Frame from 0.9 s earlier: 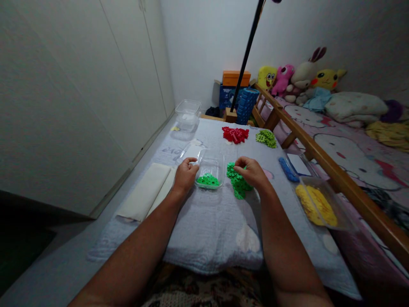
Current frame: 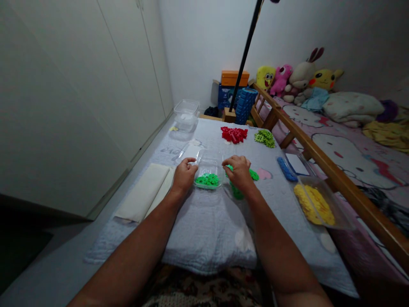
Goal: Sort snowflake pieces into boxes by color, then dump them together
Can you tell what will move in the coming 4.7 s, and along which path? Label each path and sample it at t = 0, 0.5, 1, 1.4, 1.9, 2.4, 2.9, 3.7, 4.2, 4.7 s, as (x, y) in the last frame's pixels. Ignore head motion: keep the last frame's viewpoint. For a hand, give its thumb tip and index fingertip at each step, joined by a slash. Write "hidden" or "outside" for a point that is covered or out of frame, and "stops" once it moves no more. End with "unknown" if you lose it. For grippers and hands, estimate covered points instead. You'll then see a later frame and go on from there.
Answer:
green snowflake piece: hidden (230, 167) (226, 164) (211, 176) hidden hidden hidden hidden hidden hidden
green snowflake piece: hidden hidden hidden hidden hidden hidden (230, 167) (209, 175) hidden hidden
right hand: (225, 166)/(221, 167) (231, 173)/(232, 169) (230, 164)/(226, 159) (216, 172)/(212, 174) (230, 164)/(226, 164) (236, 169)/(237, 166) (234, 170)/(231, 166) (214, 172)/(209, 171) (236, 166)/(237, 163) (238, 167)/(236, 166)

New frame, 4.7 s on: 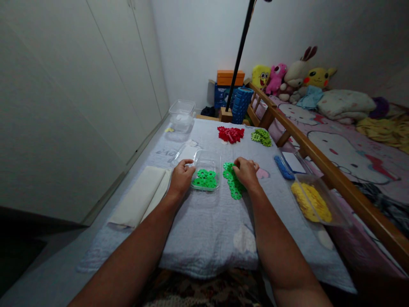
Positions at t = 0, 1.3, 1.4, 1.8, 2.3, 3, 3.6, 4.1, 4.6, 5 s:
green snowflake piece: hidden hidden hidden (231, 167) (214, 167) hidden hidden hidden hidden hidden
green snowflake piece: hidden hidden hidden hidden hidden hidden (227, 171) (225, 168) (210, 172) (212, 174)
right hand: (235, 167)/(233, 166) (235, 162)/(232, 160) (235, 163)/(233, 160) (233, 167)/(233, 164) (219, 165)/(217, 164) (221, 164)/(216, 163) (226, 175)/(229, 173) (228, 168)/(227, 169) (215, 170)/(212, 170) (216, 170)/(213, 170)

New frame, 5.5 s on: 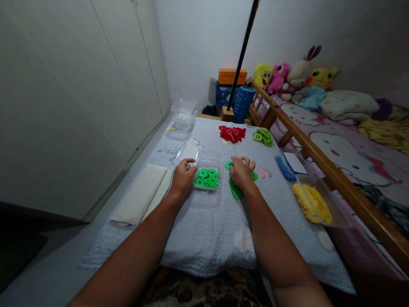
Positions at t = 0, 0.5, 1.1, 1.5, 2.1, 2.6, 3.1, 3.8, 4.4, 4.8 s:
green snowflake piece: (228, 165) (229, 168) (211, 173) (212, 173) hidden hidden hidden hidden hidden hidden
green snowflake piece: hidden hidden hidden hidden hidden (243, 170) (243, 170) (204, 174) hidden hidden
right hand: (233, 166)/(230, 159) (233, 166)/(229, 165) (215, 170)/(214, 170) (216, 170)/(215, 171) (241, 165)/(241, 161) (244, 171)/(243, 166) (245, 164)/(246, 166) (209, 173)/(207, 173) (245, 170)/(244, 169) (245, 166)/(245, 168)

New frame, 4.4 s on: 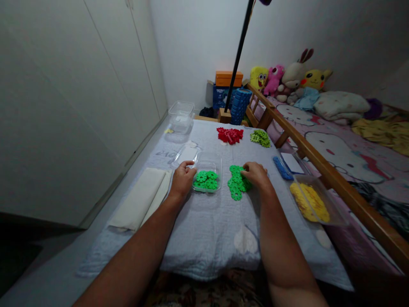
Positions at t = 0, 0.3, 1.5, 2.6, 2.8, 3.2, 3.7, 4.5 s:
green snowflake piece: hidden hidden hidden (237, 164) (216, 170) (212, 175) stops
right hand: (243, 171)/(242, 170) (243, 167)/(243, 169) (239, 163)/(236, 161) (240, 164)/(241, 164) (221, 167)/(220, 167) (217, 172)/(213, 172) (245, 170)/(242, 170) (245, 176)/(242, 175)

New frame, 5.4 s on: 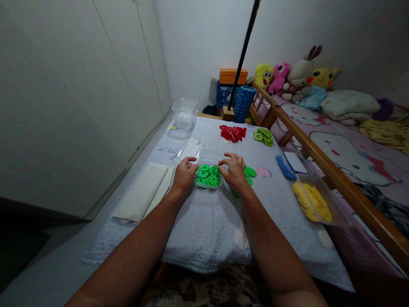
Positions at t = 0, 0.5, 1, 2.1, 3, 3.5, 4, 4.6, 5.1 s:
green snowflake piece: hidden hidden (240, 176) (209, 170) hidden hidden hidden hidden hidden
green snowflake piece: hidden hidden hidden hidden (244, 180) (244, 179) (218, 165) (214, 165) (214, 165)
right hand: (220, 167)/(217, 166) (248, 177)/(245, 175) (238, 177)/(239, 174) (211, 161)/(209, 161) (246, 187)/(245, 182) (248, 178)/(247, 177) (222, 163)/(220, 162) (228, 159)/(225, 159) (255, 173)/(253, 171)

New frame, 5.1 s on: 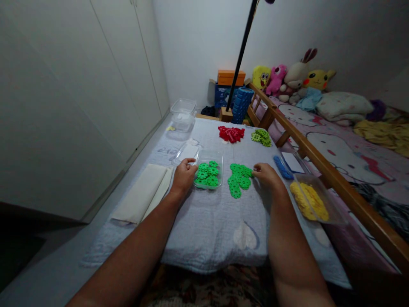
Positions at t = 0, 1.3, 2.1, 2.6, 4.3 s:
green snowflake piece: (249, 173) (214, 168) hidden hidden hidden
right hand: (253, 173)/(252, 172) (218, 165)/(216, 166) (250, 171)/(249, 170) (251, 171)/(252, 172) (247, 174)/(247, 172)

